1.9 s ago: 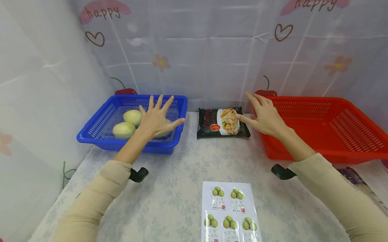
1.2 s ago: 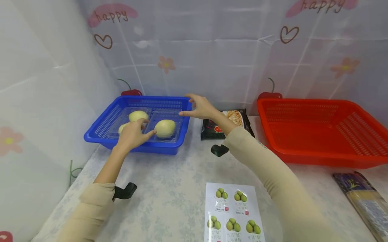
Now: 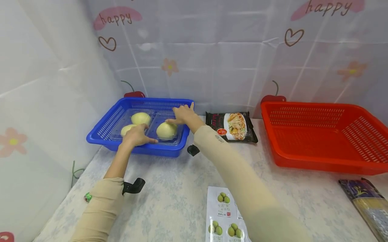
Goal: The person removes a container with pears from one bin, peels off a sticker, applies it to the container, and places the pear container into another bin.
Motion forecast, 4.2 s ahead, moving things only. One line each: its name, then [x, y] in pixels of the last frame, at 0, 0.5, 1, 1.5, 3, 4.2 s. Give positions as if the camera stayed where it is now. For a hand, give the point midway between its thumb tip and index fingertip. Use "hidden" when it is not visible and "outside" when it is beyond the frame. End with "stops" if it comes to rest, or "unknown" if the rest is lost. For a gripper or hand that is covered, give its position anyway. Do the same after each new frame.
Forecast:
clear plastic container with one pear: [167, 129] [167, 129] [166, 130] [166, 131] [172, 110] [228, 133]
left hand: [154, 134] [158, 134] [156, 135] [154, 135] [149, 104] [208, 129]
right hand: [171, 115] [171, 116] [171, 118] [172, 118] [200, 101] [255, 138]

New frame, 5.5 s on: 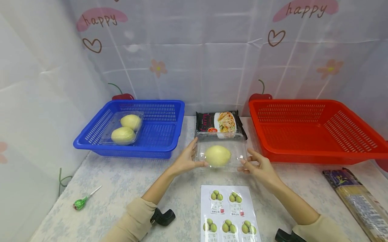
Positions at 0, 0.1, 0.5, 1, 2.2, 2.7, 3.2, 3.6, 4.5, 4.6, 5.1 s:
left hand: [204, 150] [204, 150] [201, 156] [213, 191] [223, 208] [222, 207] [222, 209] [221, 209] [223, 203] stops
right hand: [246, 155] [245, 155] [249, 160] [240, 187] [235, 199] [233, 199] [233, 200] [233, 199] [234, 196] stops

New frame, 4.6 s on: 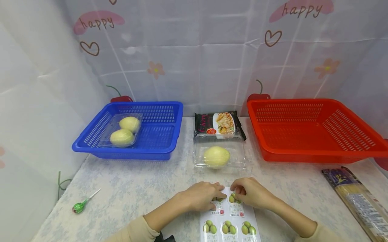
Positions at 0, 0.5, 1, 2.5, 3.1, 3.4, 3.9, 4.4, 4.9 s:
pear label sticker: [236, 204] [236, 205] [236, 205] [237, 210] [239, 215] [240, 218] [246, 223] [246, 197] [232, 174]
right hand: [234, 195] [233, 195] [238, 200] [243, 211] [245, 215] [246, 218] [250, 216] [251, 190] [240, 171]

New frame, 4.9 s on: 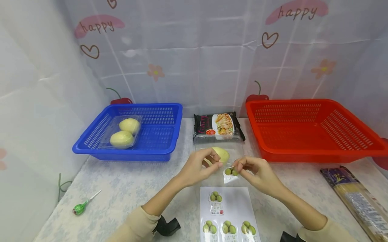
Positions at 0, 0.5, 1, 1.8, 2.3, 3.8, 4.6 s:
pear label sticker: [230, 174] [222, 155] [221, 150] [220, 150] [221, 150] [219, 154] [220, 154]
left hand: [222, 164] [223, 153] [222, 152] [222, 154] [222, 154] [220, 152] [218, 149]
right hand: [239, 171] [228, 154] [224, 147] [222, 147] [221, 151] [223, 155] [228, 160]

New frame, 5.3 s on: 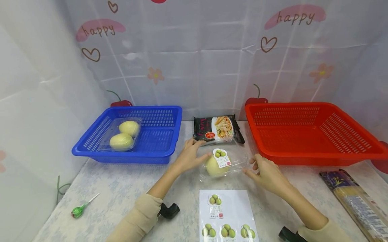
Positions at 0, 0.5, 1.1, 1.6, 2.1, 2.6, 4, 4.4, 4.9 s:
clear plastic container with one pear: [222, 161] [222, 167] [223, 165] [227, 144] [241, 128] [251, 125] [288, 121] [284, 125] [282, 132]
pear label sticker: [222, 158] [226, 161] [228, 156] [233, 137] [248, 121] [260, 121] [295, 111] [289, 116] [284, 123]
left hand: [210, 148] [210, 157] [208, 160] [212, 145] [226, 133] [237, 128] [279, 124] [282, 128] [285, 128]
right hand: [247, 169] [235, 177] [241, 167] [248, 149] [263, 130] [271, 128] [308, 114] [303, 120] [299, 126]

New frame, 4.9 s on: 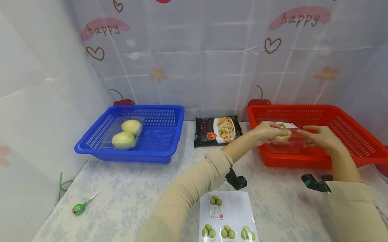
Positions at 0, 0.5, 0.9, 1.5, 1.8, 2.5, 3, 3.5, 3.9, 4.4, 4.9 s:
left hand: [288, 131] [291, 134] [277, 135] [236, 131] [216, 128] [166, 121] [137, 124] [112, 126] [113, 130] [117, 135] [120, 131]
right hand: [302, 129] [299, 138] [302, 136] [265, 121] [245, 119] [201, 123] [173, 120] [151, 124] [144, 131] [144, 134] [149, 134]

